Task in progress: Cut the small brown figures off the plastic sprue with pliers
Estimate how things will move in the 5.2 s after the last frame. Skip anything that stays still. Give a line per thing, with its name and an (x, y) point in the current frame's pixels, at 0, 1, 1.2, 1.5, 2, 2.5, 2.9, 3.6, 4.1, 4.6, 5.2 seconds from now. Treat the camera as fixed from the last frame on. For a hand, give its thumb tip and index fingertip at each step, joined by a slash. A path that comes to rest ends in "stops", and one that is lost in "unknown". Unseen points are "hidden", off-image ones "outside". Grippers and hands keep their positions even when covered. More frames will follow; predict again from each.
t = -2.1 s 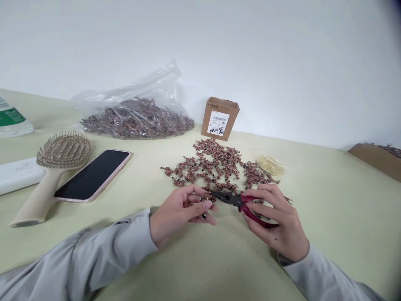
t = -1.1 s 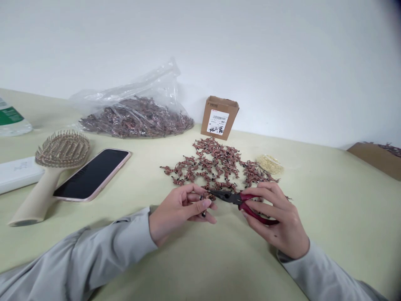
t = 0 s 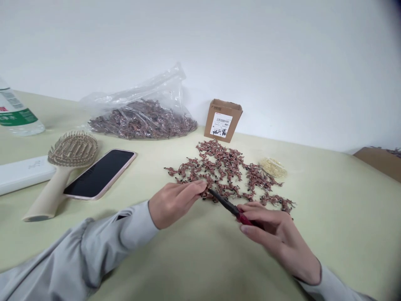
red-handled pliers: (239, 216) (242, 220) (243, 220) (242, 210) (241, 208) (241, 208) (241, 208) (242, 208) (241, 211) (242, 220) (244, 207)
left hand: (197, 196)/(207, 193) (194, 195)/(209, 195) (197, 197)/(207, 195) (201, 194)/(207, 190) (201, 199)/(205, 197) (201, 199)/(204, 197) (202, 200)/(204, 197) (203, 200)/(205, 197) (203, 201)/(206, 198) (193, 201)/(209, 198) (207, 199)/(206, 194)
right hand: (244, 231)/(238, 225) (248, 232)/(241, 225) (250, 231)/(245, 227) (248, 225)/(244, 219) (247, 222)/(244, 215) (248, 223)/(244, 215) (249, 222)/(245, 215) (249, 223)/(245, 215) (249, 225)/(242, 218) (247, 232)/(240, 227) (250, 217)/(246, 211)

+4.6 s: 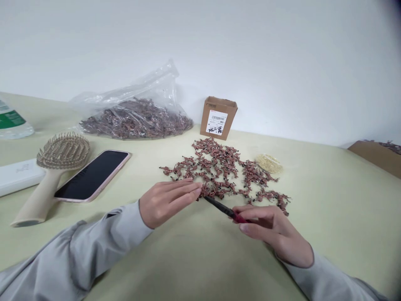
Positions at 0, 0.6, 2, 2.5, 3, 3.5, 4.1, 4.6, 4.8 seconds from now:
red-handled pliers: (237, 217) (239, 204) (239, 203) (238, 203) (236, 212) (238, 205) stops
left hand: (188, 200)/(203, 197) (201, 198)/(201, 193) (201, 198)/(204, 193) (198, 199)/(203, 194) (192, 196)/(202, 194) (198, 195)/(199, 190) (206, 201)/(200, 196) (206, 204)/(202, 199) (206, 204)/(201, 199)
right hand: (242, 229)/(235, 224) (245, 214)/(241, 208) (246, 213)/(242, 207) (247, 215)/(240, 206) (243, 222)/(236, 215) (244, 219)/(240, 213) (243, 212)/(240, 207) (245, 212)/(239, 207) (248, 211)/(239, 207)

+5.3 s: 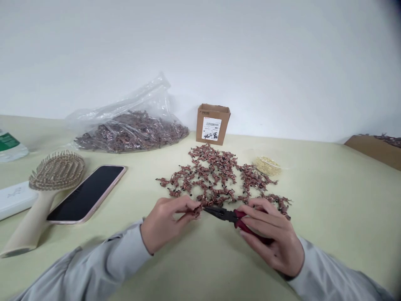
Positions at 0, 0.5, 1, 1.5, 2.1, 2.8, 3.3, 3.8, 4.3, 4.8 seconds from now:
left hand: (196, 214)/(201, 211) (201, 213)/(201, 208) (206, 218)/(201, 210) (206, 219)/(201, 211) (194, 213)/(201, 212) (206, 219)/(201, 212) (207, 221)/(202, 212) (205, 220)/(202, 216) (194, 216)/(206, 211) (205, 215)/(201, 209)
right hand: (246, 233)/(239, 225) (247, 227)/(242, 220) (249, 223)/(243, 218) (249, 223)/(243, 220) (246, 235)/(242, 231) (248, 223)/(244, 219) (247, 223)/(244, 220) (247, 227)/(240, 222) (247, 238)/(242, 234) (248, 223)/(243, 218)

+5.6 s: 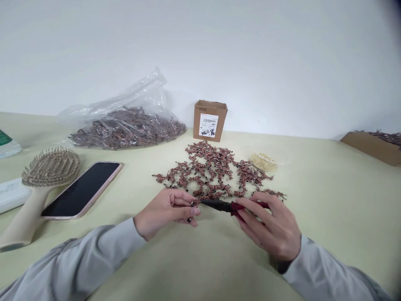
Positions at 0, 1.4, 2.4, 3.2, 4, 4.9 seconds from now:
red-handled pliers: (232, 208) (236, 209) (235, 211) (234, 219) (236, 209) (237, 208)
left hand: (201, 213)/(197, 205) (202, 213)/(197, 208) (202, 216)/(197, 210) (188, 211)/(202, 207) (201, 211)/(198, 206) (202, 211)/(199, 211)
right hand: (242, 215)/(239, 213) (244, 218)/(241, 214) (246, 219)/(242, 217) (241, 232)/(238, 229) (244, 218)/(241, 214) (251, 214)/(243, 217)

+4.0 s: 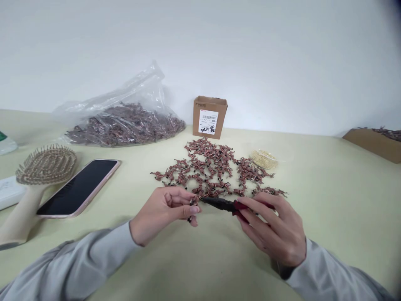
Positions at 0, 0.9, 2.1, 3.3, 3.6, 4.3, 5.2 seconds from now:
left hand: (200, 209)/(197, 204) (200, 209)/(197, 209) (204, 215)/(199, 213) (201, 208)/(196, 202) (201, 212)/(199, 206) (199, 208)/(197, 207) (199, 208)/(198, 211)
right hand: (243, 217)/(240, 213) (251, 213)/(243, 216) (262, 219)/(240, 219) (245, 214)/(242, 209) (244, 214)/(243, 213) (246, 216)/(244, 216) (247, 218)/(242, 218)

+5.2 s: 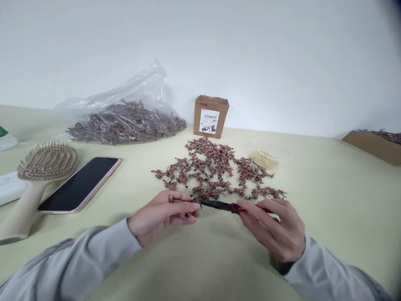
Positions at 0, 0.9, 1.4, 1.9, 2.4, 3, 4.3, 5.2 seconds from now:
red-handled pliers: (234, 208) (234, 207) (233, 206) (233, 214) (239, 203) (234, 209) (230, 216) (227, 228)
left hand: (200, 206)/(198, 209) (201, 209)/(198, 211) (201, 214)/(197, 208) (190, 206)/(198, 203) (194, 202)/(193, 196) (197, 204)/(193, 195) (199, 207)/(195, 200) (201, 206)/(196, 196)
right hand: (247, 217)/(242, 217) (245, 214)/(240, 214) (244, 219)/(236, 213) (240, 230)/(234, 224) (244, 217)/(241, 210) (241, 208)/(232, 216) (239, 221)/(233, 228) (231, 232)/(227, 236)

